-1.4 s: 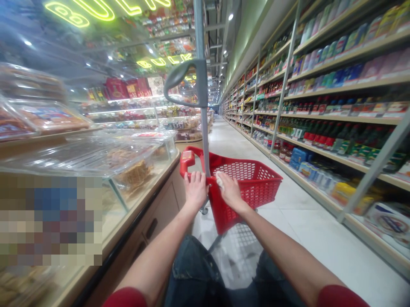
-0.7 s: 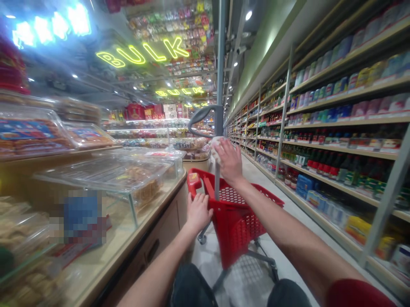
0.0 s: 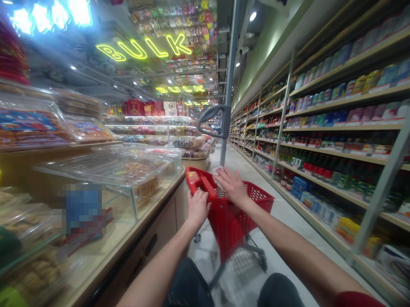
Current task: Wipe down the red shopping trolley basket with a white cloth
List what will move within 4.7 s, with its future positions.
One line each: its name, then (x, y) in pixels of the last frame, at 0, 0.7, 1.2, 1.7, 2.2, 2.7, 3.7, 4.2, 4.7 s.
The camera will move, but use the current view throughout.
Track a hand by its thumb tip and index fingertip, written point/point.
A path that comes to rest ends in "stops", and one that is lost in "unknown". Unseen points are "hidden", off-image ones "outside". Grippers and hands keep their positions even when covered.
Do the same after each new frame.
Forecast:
white cloth: (218, 175) (239, 198) (242, 194) (241, 194) (241, 193) (242, 192) (241, 194) (242, 196) (226, 190)
left hand: (209, 202)/(209, 197) (228, 208)/(224, 194) (232, 212)/(232, 192) (226, 210)/(226, 190) (226, 211)/(225, 191) (218, 210)/(216, 189) (239, 201)/(241, 191) (239, 202)/(242, 193) (223, 194)/(227, 187)
right hand: (222, 184)/(214, 177) (243, 209)/(235, 195) (245, 205)/(238, 193) (238, 202)/(237, 191) (239, 203)/(238, 191) (241, 202)/(239, 189) (246, 210)/(247, 193) (250, 211)/(249, 192) (251, 212)/(248, 193)

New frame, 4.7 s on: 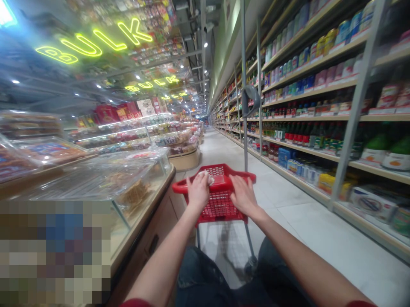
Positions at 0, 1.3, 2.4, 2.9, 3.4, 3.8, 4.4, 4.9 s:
white cloth: (208, 178) (220, 177) (208, 177) (228, 182) (229, 183) (225, 181) (226, 183) (215, 186)
left hand: (206, 183)/(210, 175) (225, 184)/(226, 177) (217, 188)/(217, 176) (203, 194)/(198, 180) (199, 190)/(196, 181) (201, 191)/(196, 184) (203, 191)/(196, 186) (206, 194)/(202, 185)
right hand: (234, 192)/(230, 176) (234, 189)/(232, 171) (211, 188)/(206, 178) (230, 184)/(226, 175) (231, 185)/(229, 174) (224, 189)/(222, 178) (228, 187)/(225, 175) (216, 190)/(213, 178)

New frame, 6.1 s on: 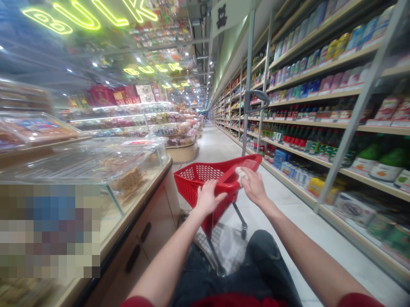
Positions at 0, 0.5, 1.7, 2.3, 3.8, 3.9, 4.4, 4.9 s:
white cloth: (241, 175) (249, 176) (240, 180) (247, 179) (246, 194) (258, 185) (245, 191) (242, 196)
left hand: (226, 194)/(219, 182) (225, 198)/(220, 182) (227, 204)/(226, 185) (224, 206)/(222, 187) (238, 208)/(243, 211) (240, 216)/(237, 206) (234, 218)/(233, 199) (229, 219)/(230, 201)
right hand: (243, 179)/(239, 170) (251, 183)/(247, 172) (246, 189)/(237, 179) (253, 190)/(242, 181) (250, 205)/(243, 194) (262, 196)/(255, 184) (250, 202)/(241, 193) (246, 207)/(237, 199)

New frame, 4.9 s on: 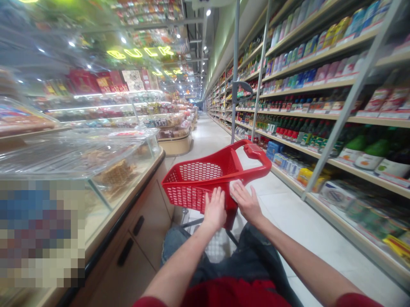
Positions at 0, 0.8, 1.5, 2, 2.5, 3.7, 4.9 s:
white cloth: (235, 187) (221, 190) (204, 191) (189, 193) (170, 191) (184, 185) (206, 192)
left hand: (222, 209)/(223, 191) (212, 211)/(211, 194) (196, 210)/(195, 194) (184, 214)/(182, 197) (169, 216)/(167, 200) (178, 207)/(177, 191) (200, 206)/(200, 191)
right hand: (239, 197)/(230, 189) (224, 199)/(217, 194) (206, 200)/(199, 194) (190, 203)/(184, 197) (172, 201)/(167, 196) (186, 196)/(180, 188) (210, 202)/(202, 195)

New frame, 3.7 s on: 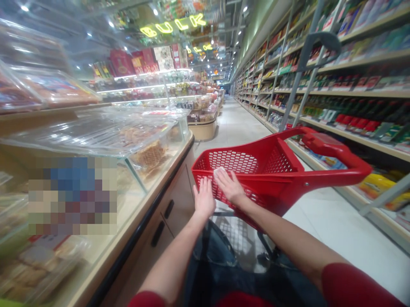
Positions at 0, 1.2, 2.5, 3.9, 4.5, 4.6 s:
white cloth: (219, 175) (245, 187) (309, 182) (338, 152) (291, 160) (308, 156)
left hand: (211, 198)/(209, 180) (237, 203)/(238, 185) (256, 195)/(255, 173) (265, 195)/(260, 172) (252, 193)/(248, 171) (248, 193)/(245, 171)
right hand: (221, 188)/(214, 178) (249, 200)/(240, 190) (323, 194)/(315, 178) (335, 168)/(332, 150) (299, 174)/(288, 161) (310, 169)/(302, 155)

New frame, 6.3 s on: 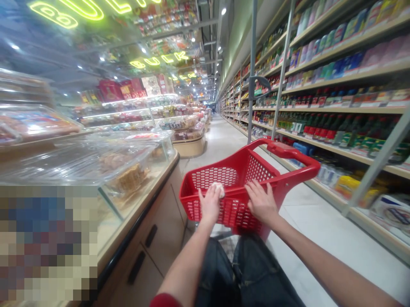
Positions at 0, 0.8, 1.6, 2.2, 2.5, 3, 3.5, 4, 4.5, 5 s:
white cloth: (218, 189) (203, 191) (192, 191) (211, 190) (197, 189) (204, 189) (222, 186) (232, 184) (258, 174) (295, 161)
left hand: (217, 197)/(221, 189) (199, 203)/(205, 193) (194, 200)/(195, 191) (208, 200)/(212, 192) (199, 199)/(200, 190) (204, 198)/(205, 189) (221, 200)/(212, 185) (220, 206)/(222, 191) (222, 206)/(224, 190) (223, 208)/(223, 189)
right hand: (250, 199)/(245, 186) (248, 200)/(243, 186) (247, 200)/(243, 186) (246, 200)/(243, 186) (246, 200)/(243, 187) (247, 200)/(243, 186) (222, 199)/(224, 187) (235, 196)/(229, 186) (260, 183)/(256, 174) (295, 172)/(291, 160)

